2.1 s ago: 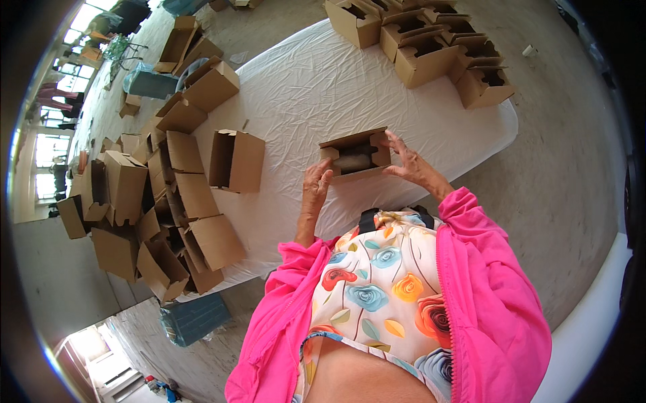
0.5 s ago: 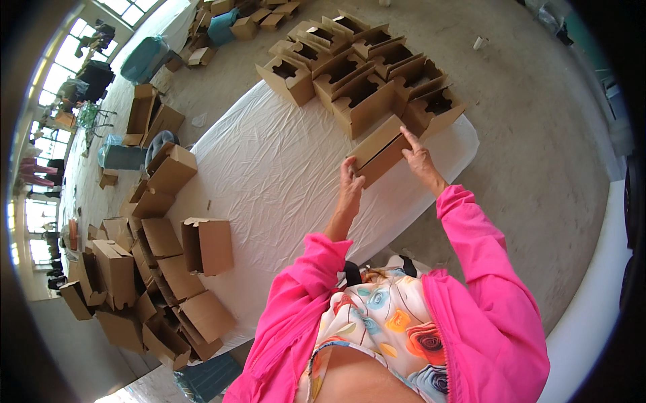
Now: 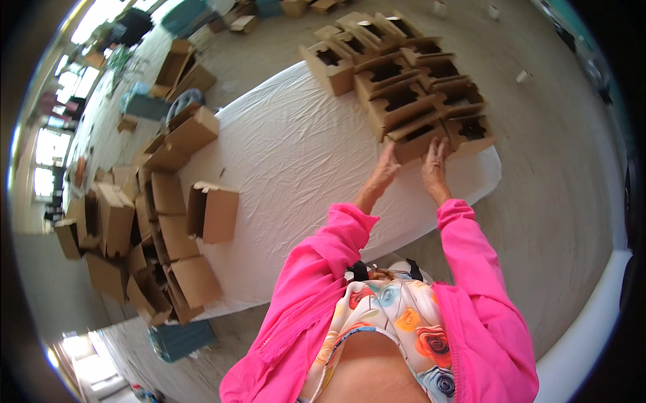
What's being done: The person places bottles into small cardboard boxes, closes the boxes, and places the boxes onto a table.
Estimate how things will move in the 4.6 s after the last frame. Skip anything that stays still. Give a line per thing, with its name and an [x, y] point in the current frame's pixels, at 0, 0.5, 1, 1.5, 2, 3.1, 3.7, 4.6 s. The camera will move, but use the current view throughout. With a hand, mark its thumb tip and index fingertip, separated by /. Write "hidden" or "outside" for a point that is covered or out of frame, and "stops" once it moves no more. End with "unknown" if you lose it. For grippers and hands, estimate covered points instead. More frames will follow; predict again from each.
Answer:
small cardboard box: [213, 213] [208, 210] [238, 204] [301, 198] [300, 200] [292, 207] [284, 212] [284, 212]
small cardboard box: [193, 130] [193, 130] [193, 130] [193, 130] [193, 135] [226, 237] [221, 233] [217, 236]
plastic-wrapped bottle: hidden hidden hidden hidden hidden hidden [224, 222] [289, 202]
left hand: [399, 168]/[393, 143] [225, 232]/[206, 222] [230, 228]/[230, 227] [200, 148]/[184, 135] [191, 142]/[193, 140] [231, 224]/[230, 217] [231, 228]/[229, 220] [272, 219]/[254, 207]
right hand: [430, 157]/[437, 136] [366, 200]/[356, 180] [251, 211]/[234, 205] [320, 209]/[317, 207] [321, 213]/[318, 211] [314, 219]/[309, 215] [243, 250]/[227, 238] [300, 206]/[293, 193]

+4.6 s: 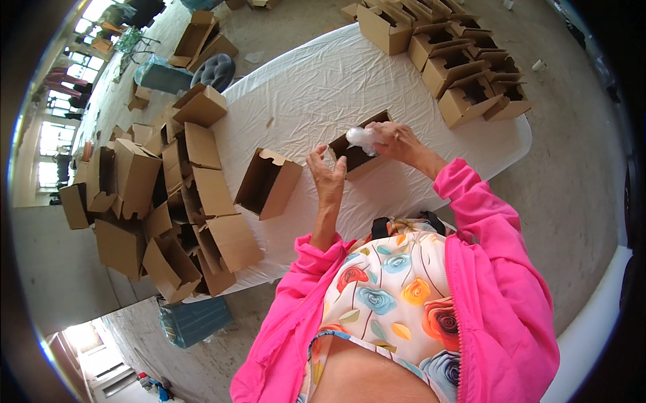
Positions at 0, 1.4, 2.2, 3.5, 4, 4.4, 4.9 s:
small cardboard box: [361, 148] [373, 148] [380, 154] [476, 129] stops
small cardboard box: [268, 184] [268, 184] [268, 184] [268, 184] [266, 186] [273, 184] [338, 179]
left hand: [342, 159]/[322, 146] [349, 160]/[338, 139] [350, 164]/[339, 154] [420, 162]/[415, 151] [262, 215]/[243, 206] [227, 249]/[224, 242] [242, 231]/[241, 229]
right hand: [374, 143]/[369, 129] [404, 150]/[402, 127] [409, 154]/[408, 141] [476, 163]/[472, 160] [339, 185]/[323, 173] [292, 176]/[291, 177] [360, 188]/[357, 182]

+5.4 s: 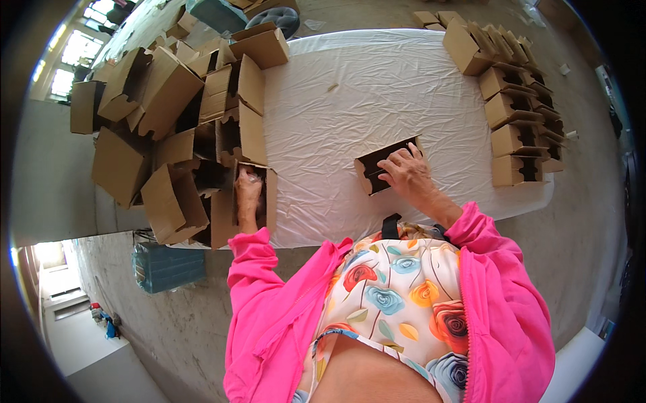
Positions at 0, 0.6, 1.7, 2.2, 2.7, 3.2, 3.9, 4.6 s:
small cardboard box: [390, 166] [410, 157] [388, 161] [392, 160] [397, 164] [392, 165] [388, 165] [542, 188]
plastic-wrapped bottle: [248, 176] [335, 151] [365, 159] [369, 169] [396, 169] [392, 162] hidden hidden
left hand: [258, 176]/[250, 166] [345, 164]/[330, 138] [355, 165]/[354, 143] [359, 166]/[358, 142] [371, 179]/[361, 166] [367, 183]/[355, 153] [365, 160]/[355, 158] [527, 186]/[519, 157]
right hand: [383, 177]/[382, 166] [361, 183]/[362, 139] [387, 164]/[381, 157] [380, 173]/[379, 169] [431, 180]/[435, 158] [420, 169]/[419, 144] [414, 170]/[414, 156] [548, 221]/[556, 211]

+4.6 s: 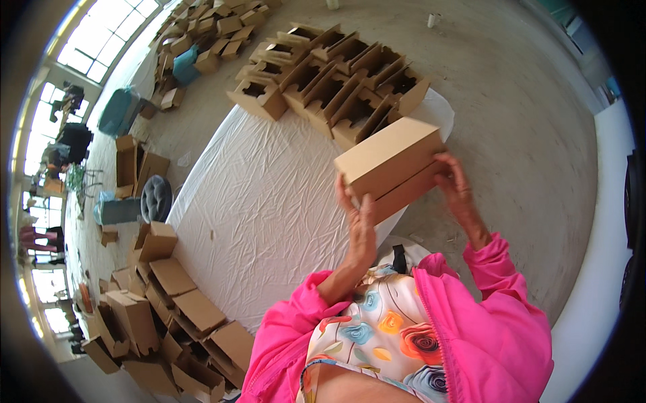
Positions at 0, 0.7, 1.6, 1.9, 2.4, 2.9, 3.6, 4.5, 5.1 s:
small cardboard box: [392, 169] [432, 111] stops
small cardboard box: [231, 348] [231, 348] [231, 348] [231, 348] [231, 348] [231, 348] [239, 344] [296, 260] [289, 254]
small cardboard box: [154, 243] [154, 243] [154, 243] [154, 243] [157, 241] [188, 244] [210, 256] stops
plastic-wrapped bottle: hidden hidden hidden hidden hidden [181, 243] [202, 257] stops
left hand: [366, 197]/[339, 176] [433, 119]/[412, 120] [269, 256]/[259, 250] [193, 254]/[174, 254] [162, 236]/[152, 228] [203, 253]/[203, 253] [238, 343]/[232, 344] [299, 277]/[275, 271] [269, 285]/[253, 269]
right hand: [438, 178]/[437, 160] [455, 112]/[449, 98] [388, 123]/[381, 107] [318, 216]/[306, 209] [357, 240]/[351, 234] [266, 247]/[258, 245] [253, 284]/[240, 279] [309, 260]/[293, 250] [310, 262]/[291, 225]

